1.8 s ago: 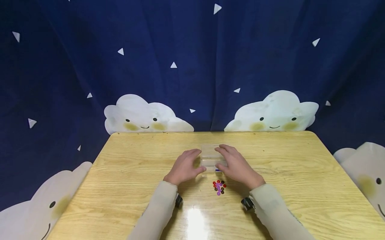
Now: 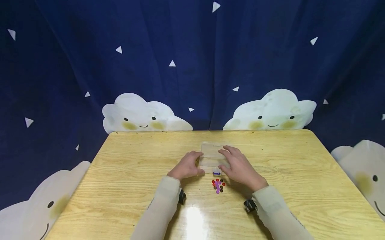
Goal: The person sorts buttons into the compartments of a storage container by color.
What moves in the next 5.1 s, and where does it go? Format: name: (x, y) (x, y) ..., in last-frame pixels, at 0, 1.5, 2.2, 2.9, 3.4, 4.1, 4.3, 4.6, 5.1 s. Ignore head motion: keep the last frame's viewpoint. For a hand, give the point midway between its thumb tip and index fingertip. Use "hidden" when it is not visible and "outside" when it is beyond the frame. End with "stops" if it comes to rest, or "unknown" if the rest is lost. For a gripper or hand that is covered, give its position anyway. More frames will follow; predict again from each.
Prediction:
right hand: (220, 158) (226, 159) (230, 170) (229, 181) (226, 183) stops

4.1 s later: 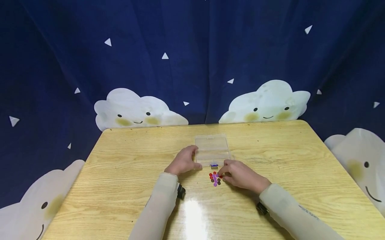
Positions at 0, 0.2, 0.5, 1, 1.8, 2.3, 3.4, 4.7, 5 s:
red button: (221, 177) (221, 177) (221, 177) hidden hidden (222, 176) (222, 177) (226, 164) (223, 157)
right hand: (222, 178) (221, 177) (221, 178) (221, 177) (223, 177) (223, 176) (226, 179) (229, 163) (225, 157)

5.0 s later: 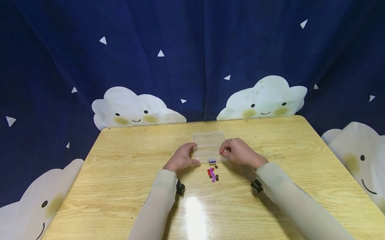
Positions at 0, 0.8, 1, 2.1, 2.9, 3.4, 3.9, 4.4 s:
red button: (221, 154) (214, 146) (213, 146) (210, 148) (210, 149) hidden hidden hidden
right hand: (223, 154) (217, 147) (215, 147) (212, 148) (212, 147) (211, 147) (212, 149) (209, 164)

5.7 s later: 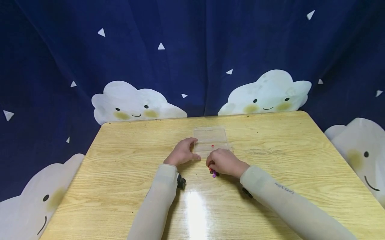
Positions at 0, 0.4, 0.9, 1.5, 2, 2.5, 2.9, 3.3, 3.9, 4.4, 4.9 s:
red button: (210, 166) (210, 166) (209, 167) (210, 167) (208, 167) (210, 157) (212, 153) (212, 151) (215, 145) stops
right hand: (210, 167) (211, 167) (212, 168) (211, 169) (209, 168) (212, 158) (213, 153) (214, 151) (217, 146) stops

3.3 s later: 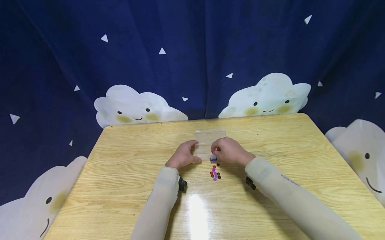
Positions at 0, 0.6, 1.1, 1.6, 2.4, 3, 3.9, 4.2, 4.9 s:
red button: (213, 153) (216, 147) (217, 145) (216, 145) (215, 146) (216, 147) hidden hidden (216, 147)
right hand: (214, 153) (218, 148) (220, 145) (218, 145) (217, 145) (217, 144) (212, 152) (213, 158) (217, 167)

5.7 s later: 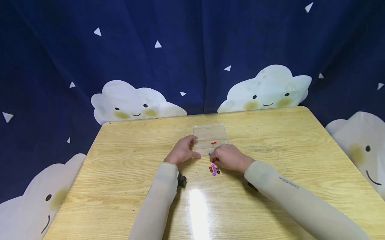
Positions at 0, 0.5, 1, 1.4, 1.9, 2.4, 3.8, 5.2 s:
red button: (213, 161) (213, 161) (213, 162) (214, 162) (213, 161) (213, 157) (213, 142) (214, 140)
right hand: (216, 163) (217, 162) (218, 163) (216, 163) (215, 162) (215, 156) (215, 142) (216, 140)

